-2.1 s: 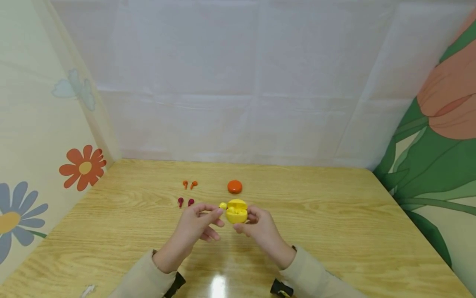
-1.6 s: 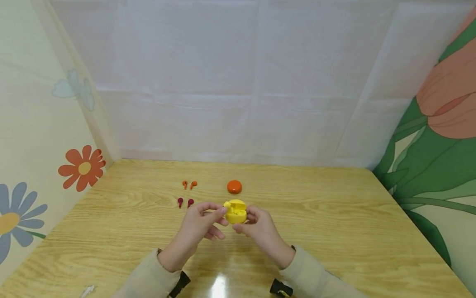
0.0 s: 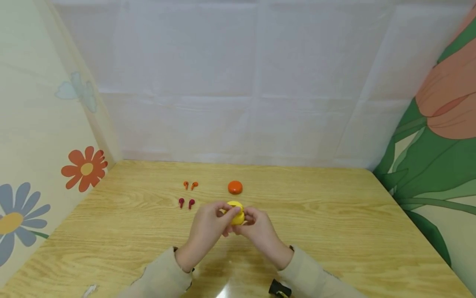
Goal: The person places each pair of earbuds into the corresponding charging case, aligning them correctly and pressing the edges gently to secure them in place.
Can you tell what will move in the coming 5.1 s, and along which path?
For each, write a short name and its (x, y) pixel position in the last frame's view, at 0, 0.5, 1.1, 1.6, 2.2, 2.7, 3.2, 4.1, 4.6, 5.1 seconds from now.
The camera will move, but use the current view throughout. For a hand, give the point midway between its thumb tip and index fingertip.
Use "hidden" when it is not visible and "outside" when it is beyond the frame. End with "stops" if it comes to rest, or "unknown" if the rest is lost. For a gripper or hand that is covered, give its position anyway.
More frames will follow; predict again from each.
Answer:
yellow charging case: (237, 214) (236, 214) (238, 210) (239, 210) (241, 209) (241, 210) (246, 213) (258, 218) (263, 219) (268, 219)
left hand: (242, 215) (240, 213) (237, 207) (236, 203) (239, 204) (240, 209) (246, 215) (256, 219) (262, 219) (268, 220)
right hand: (235, 222) (234, 223) (238, 219) (239, 217) (241, 217) (242, 217) (251, 215) (262, 219) (269, 220) (274, 221)

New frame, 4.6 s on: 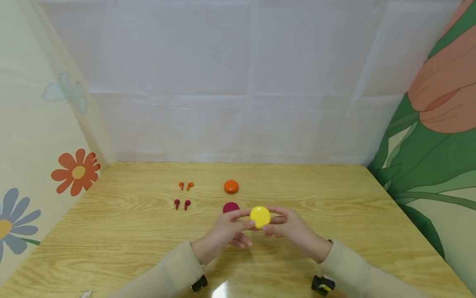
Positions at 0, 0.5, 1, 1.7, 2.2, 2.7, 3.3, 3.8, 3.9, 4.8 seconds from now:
yellow charging case: (260, 218) (265, 218) (271, 218) (277, 221) (280, 223) (282, 226) (282, 228) (283, 228) stops
left hand: (259, 218) (265, 219) (272, 221) (278, 225) (281, 229) (282, 231) (280, 232) (275, 231) (272, 229) (234, 215)
right hand: (266, 219) (271, 220) (278, 221) (283, 224) (287, 228) (289, 230) (290, 232) (294, 229) (295, 228) (292, 218)

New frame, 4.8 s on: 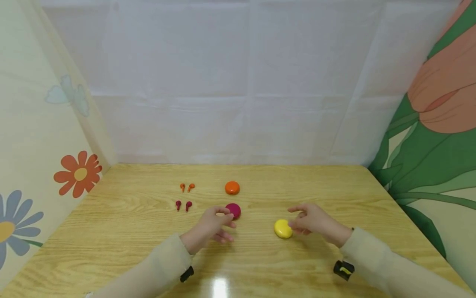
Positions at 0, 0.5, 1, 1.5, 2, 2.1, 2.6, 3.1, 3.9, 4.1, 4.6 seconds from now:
left hand: (235, 215) (224, 213) (221, 213) (223, 214) (227, 213) (227, 213) (229, 213) (229, 213) (230, 212) (229, 210) (233, 207)
right hand: (293, 218) (281, 214) (269, 211) (258, 211) (251, 211) (250, 211) (245, 213) (242, 213) (240, 211) (239, 210) (243, 208)

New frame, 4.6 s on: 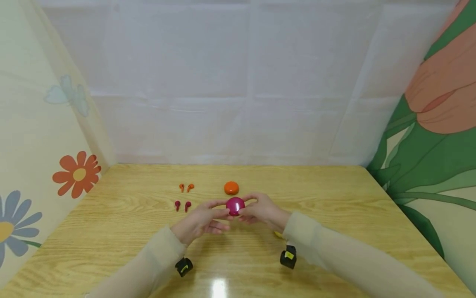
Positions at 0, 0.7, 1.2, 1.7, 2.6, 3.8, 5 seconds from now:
magenta charging case: (235, 206) (239, 202) (241, 199) (240, 197) (241, 198) (240, 200) (244, 197)
left hand: (232, 207) (236, 202) (239, 198) (241, 192) (244, 192) (237, 195) (194, 201)

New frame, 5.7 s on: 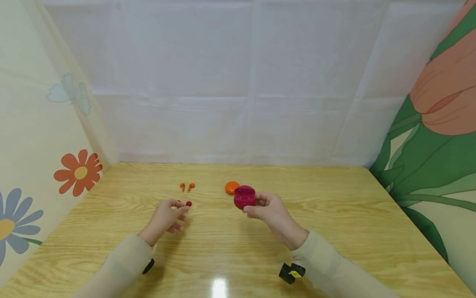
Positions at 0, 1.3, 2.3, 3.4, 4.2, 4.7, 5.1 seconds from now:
magenta earbud: (189, 204) (189, 204) (189, 201) (193, 196) (199, 191) (209, 191) (215, 193)
left hand: (190, 210) (192, 213) (195, 210) (197, 205) (205, 200) (214, 201) (220, 204)

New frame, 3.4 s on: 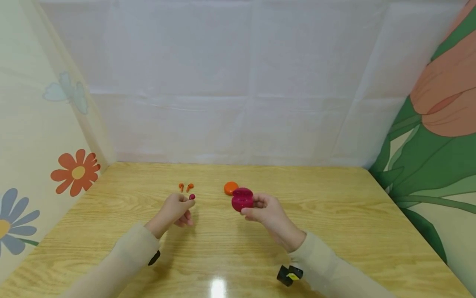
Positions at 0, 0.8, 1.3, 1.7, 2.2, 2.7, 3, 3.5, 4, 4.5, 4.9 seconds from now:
magenta earbud: (192, 197) (198, 193) (207, 193) (213, 194) (219, 192) (227, 193) (231, 194) (234, 197) (238, 199) stops
left hand: (196, 206) (204, 201) (213, 202) (219, 205) (226, 203) (234, 203) (236, 204) (239, 209) (239, 207) (239, 208) (230, 205)
right hand: (247, 207) (244, 208) (244, 209) (241, 209) stops

